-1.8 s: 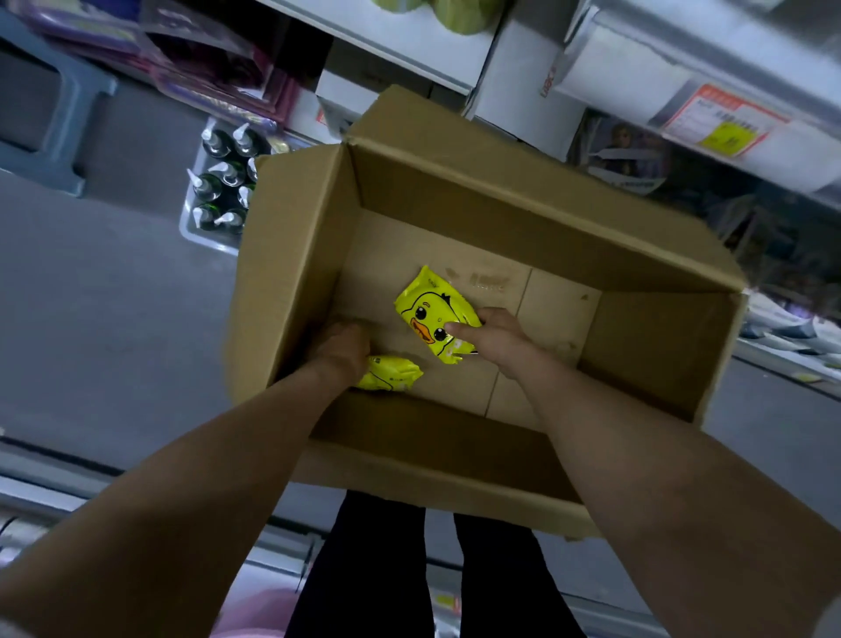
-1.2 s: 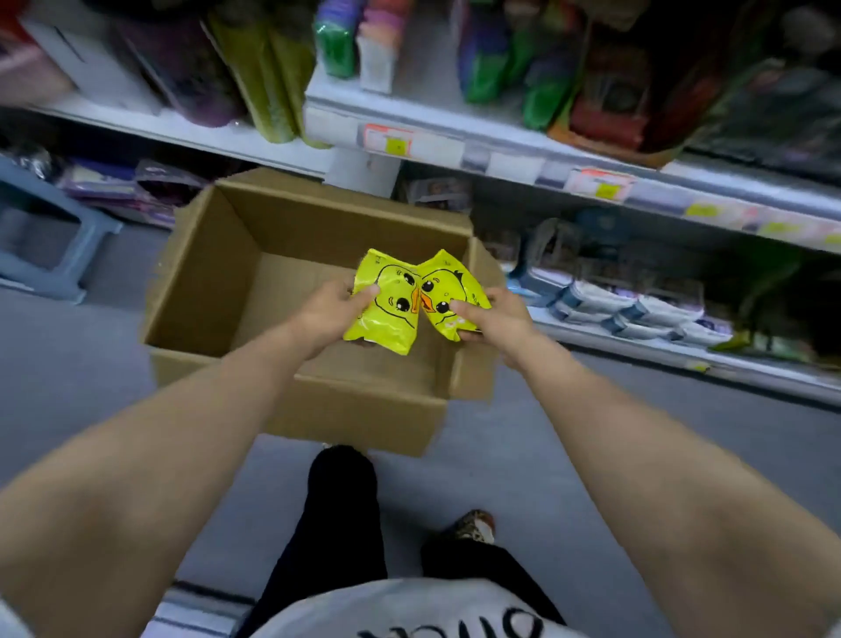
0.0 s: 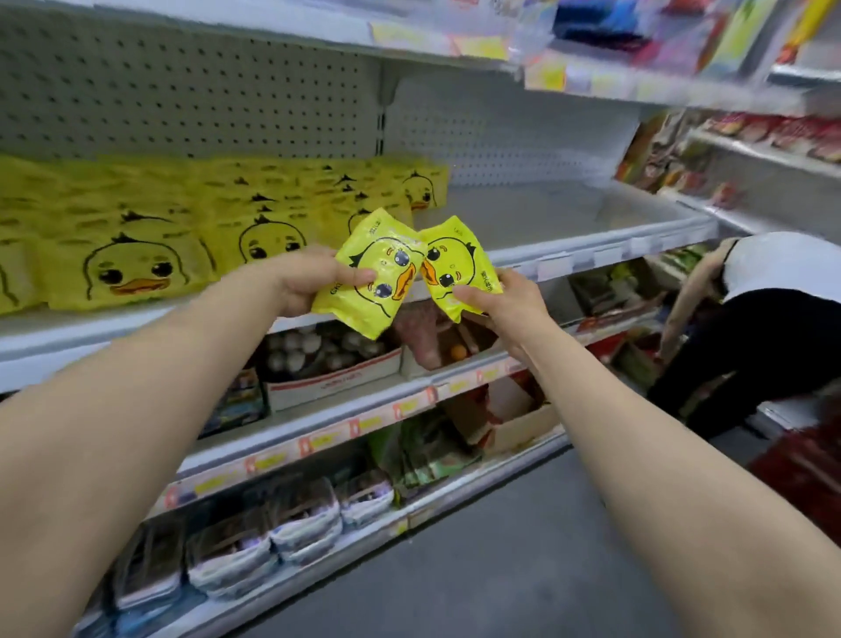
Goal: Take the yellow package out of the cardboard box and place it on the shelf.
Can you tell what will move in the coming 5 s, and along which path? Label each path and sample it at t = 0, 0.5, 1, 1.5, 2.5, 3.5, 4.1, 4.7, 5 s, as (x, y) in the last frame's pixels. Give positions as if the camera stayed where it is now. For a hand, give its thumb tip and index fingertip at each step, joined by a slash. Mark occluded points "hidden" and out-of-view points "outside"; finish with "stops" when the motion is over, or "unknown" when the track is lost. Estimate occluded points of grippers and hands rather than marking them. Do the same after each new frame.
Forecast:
yellow duck wipes package: (372, 272) (446, 221) (447, 193) (430, 198) hidden hidden hidden hidden hidden
yellow duck wipes package: (456, 268) (494, 206) (504, 183) (501, 177) (469, 201) (468, 197) (466, 204) (459, 208) (448, 199)
left hand: (373, 281)/(379, 278) (452, 222)/(437, 213) (456, 193)/(433, 173) (431, 198)/(419, 183) (463, 178)/(459, 172) (462, 172)/(463, 165) (461, 180)/(461, 176) (464, 189)/(459, 181) (453, 182)/(442, 174)
right hand: (450, 294)/(464, 281) (497, 219)/(506, 212) (515, 196)/(516, 188) (511, 189)/(511, 182) (496, 203)/(493, 195) (495, 181)/(499, 170) (492, 179)/(495, 182) (483, 179)/(484, 180) (475, 171)/(471, 173)

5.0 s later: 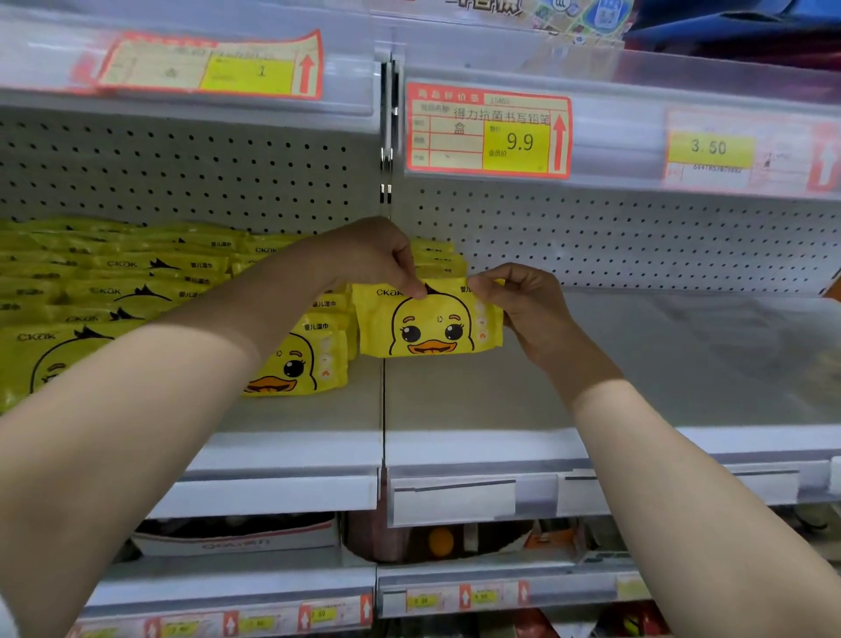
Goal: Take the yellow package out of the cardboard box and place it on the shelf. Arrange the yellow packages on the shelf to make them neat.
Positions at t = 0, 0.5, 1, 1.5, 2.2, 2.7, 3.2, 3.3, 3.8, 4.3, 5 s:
yellow duck wipes package: hidden hidden outside outside outside outside outside outside outside (397, 312) (419, 332)
left hand: (425, 299)/(411, 283) (417, 311)/(402, 274) (399, 333)/(393, 266) (207, 351)/(180, 267) outside outside outside outside outside (383, 316)/(383, 267) (408, 331)/(392, 288)
right hand: (469, 285)/(472, 284) (431, 326)/(452, 273) (423, 325)/(452, 267) (262, 300)/(293, 258) outside outside outside outside outside/(60, 222) (404, 318)/(440, 250) (432, 337)/(458, 291)

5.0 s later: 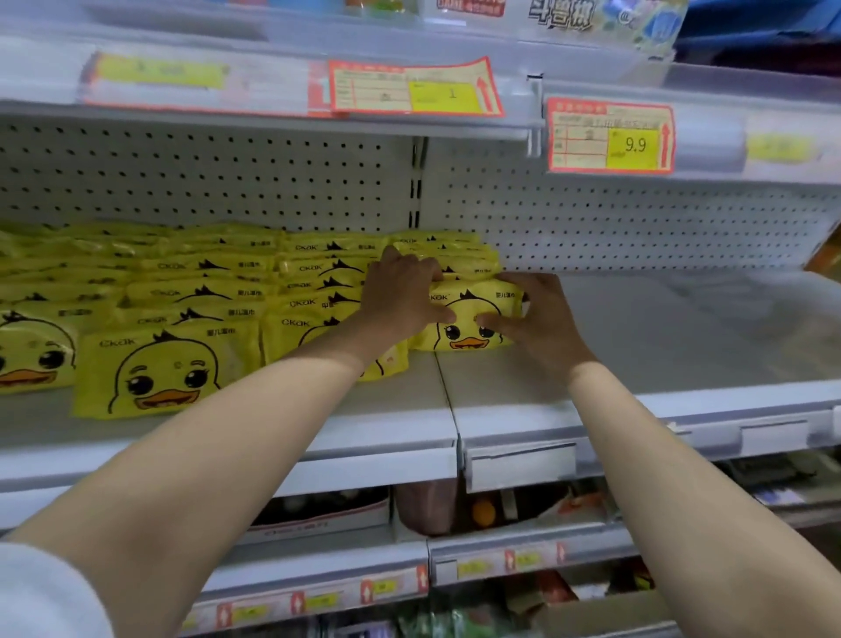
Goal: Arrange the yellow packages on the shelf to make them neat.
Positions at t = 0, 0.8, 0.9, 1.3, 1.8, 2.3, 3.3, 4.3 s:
yellow duck wipes package: outside outside outside outside outside outside (450, 328) (461, 342)
left hand: (460, 316)/(438, 278) (157, 317)/(133, 263) (74, 332)/(50, 276) outside outside outside (439, 334)/(430, 290) (319, 350)/(304, 282)
right hand: (480, 322)/(498, 278) (161, 303)/(182, 269) (78, 312)/(104, 277) outside outside outside (479, 327)/(490, 294) (401, 313)/(427, 267)

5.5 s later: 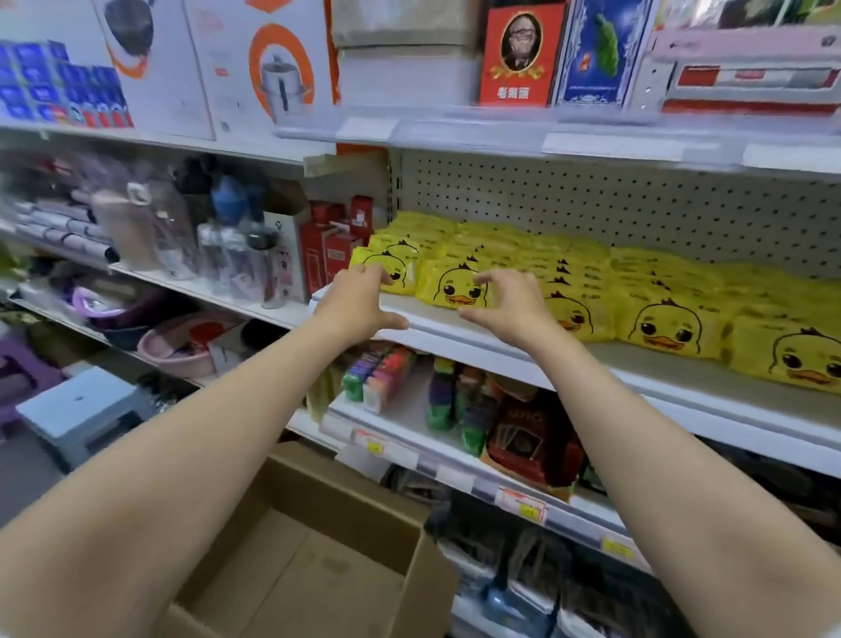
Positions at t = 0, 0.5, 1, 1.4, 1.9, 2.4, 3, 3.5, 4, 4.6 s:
row of yellow duck packages: (385, 268) (381, 261) (395, 266) (400, 263) (407, 255) (406, 255) (407, 255) (405, 254) (404, 252) (393, 249)
left hand: (409, 322)/(386, 280) (370, 268)/(368, 227) (380, 291)/(401, 229) (384, 285)/(402, 223) (392, 274)/(409, 214) (391, 274)/(411, 215) (389, 269)/(412, 225) (395, 269)/(413, 214) (390, 269)/(415, 214) (385, 217)/(387, 198)
right hand: (457, 307)/(475, 278) (410, 272)/(426, 240) (388, 284)/(416, 242) (393, 281)/(415, 227) (403, 274)/(427, 215) (413, 279)/(420, 214) (404, 278)/(421, 219) (403, 277)/(422, 214) (406, 275)/(423, 215) (410, 210)/(439, 199)

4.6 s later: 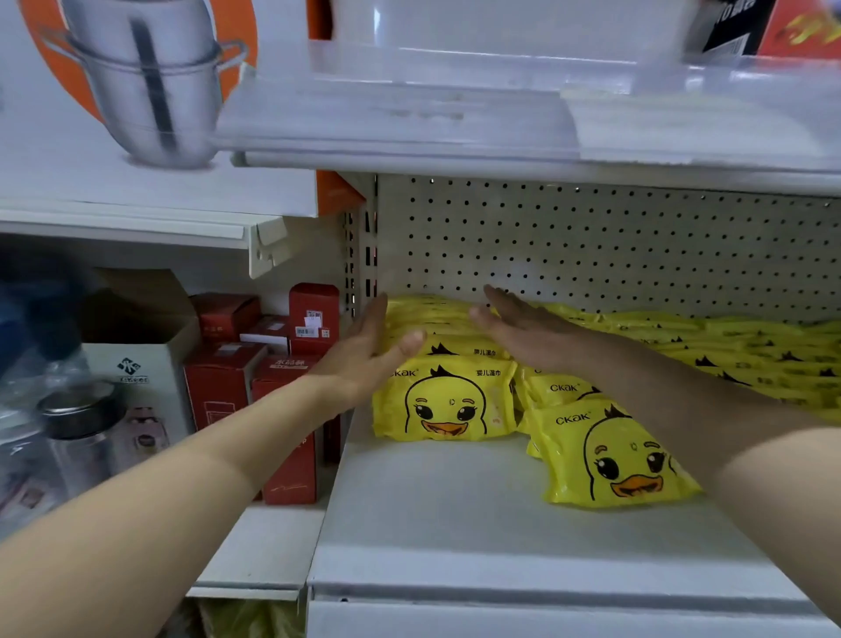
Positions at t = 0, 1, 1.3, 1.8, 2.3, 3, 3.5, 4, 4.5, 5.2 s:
row of yellow duck packages: (615, 451) (615, 451) (615, 451) (619, 446) (603, 421) (586, 394) (583, 395) (586, 395) (588, 396) (608, 401)
left hand: (426, 335)/(388, 290) (416, 278)/(401, 280) (448, 287)/(422, 268) (630, 489)/(577, 342) (594, 473)/(571, 332) (570, 437)/(554, 318) (554, 441)/(545, 319) (578, 427)/(548, 318) (551, 439)/(563, 313) (405, 445)/(417, 307)
right hand: (468, 313)/(484, 283) (472, 300)/(471, 294) (493, 291)/(487, 282) (638, 465)/(596, 344) (614, 471)/(590, 337) (598, 441)/(573, 317) (608, 440)/(578, 317) (587, 423)/(578, 315) (605, 443)/(580, 317) (453, 440)/(463, 313)

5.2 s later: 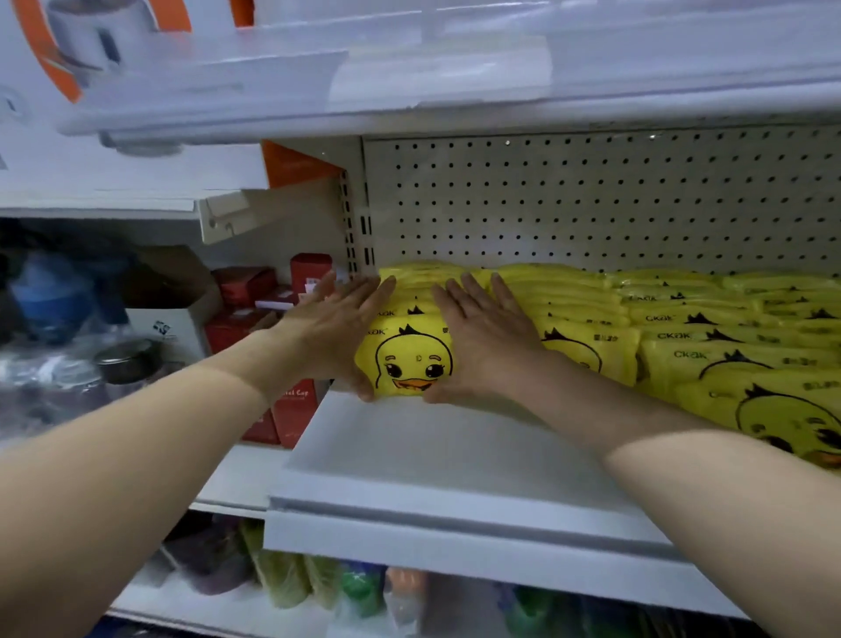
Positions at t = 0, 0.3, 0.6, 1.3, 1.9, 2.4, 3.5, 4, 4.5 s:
row of yellow duck packages: (775, 418) (775, 418) (775, 418) (775, 418) (822, 419) (766, 387) (716, 360) (717, 357) (728, 368)
left hand: (377, 396)/(391, 271) (399, 401)/(405, 275) (385, 390)/(399, 273) (494, 386)/(467, 246) (794, 485)/(729, 313) (730, 447)/(697, 294) (678, 400)/(669, 276) (677, 399)/(668, 275) (663, 413)/(660, 276)
right hand: (420, 393)/(436, 276) (415, 388)/(440, 277) (406, 382)/(437, 279) (648, 367)/(676, 255) (818, 464)/(766, 322) (752, 435)/(732, 297) (721, 399)/(706, 276) (719, 399)/(703, 278) (765, 414)/(714, 280)

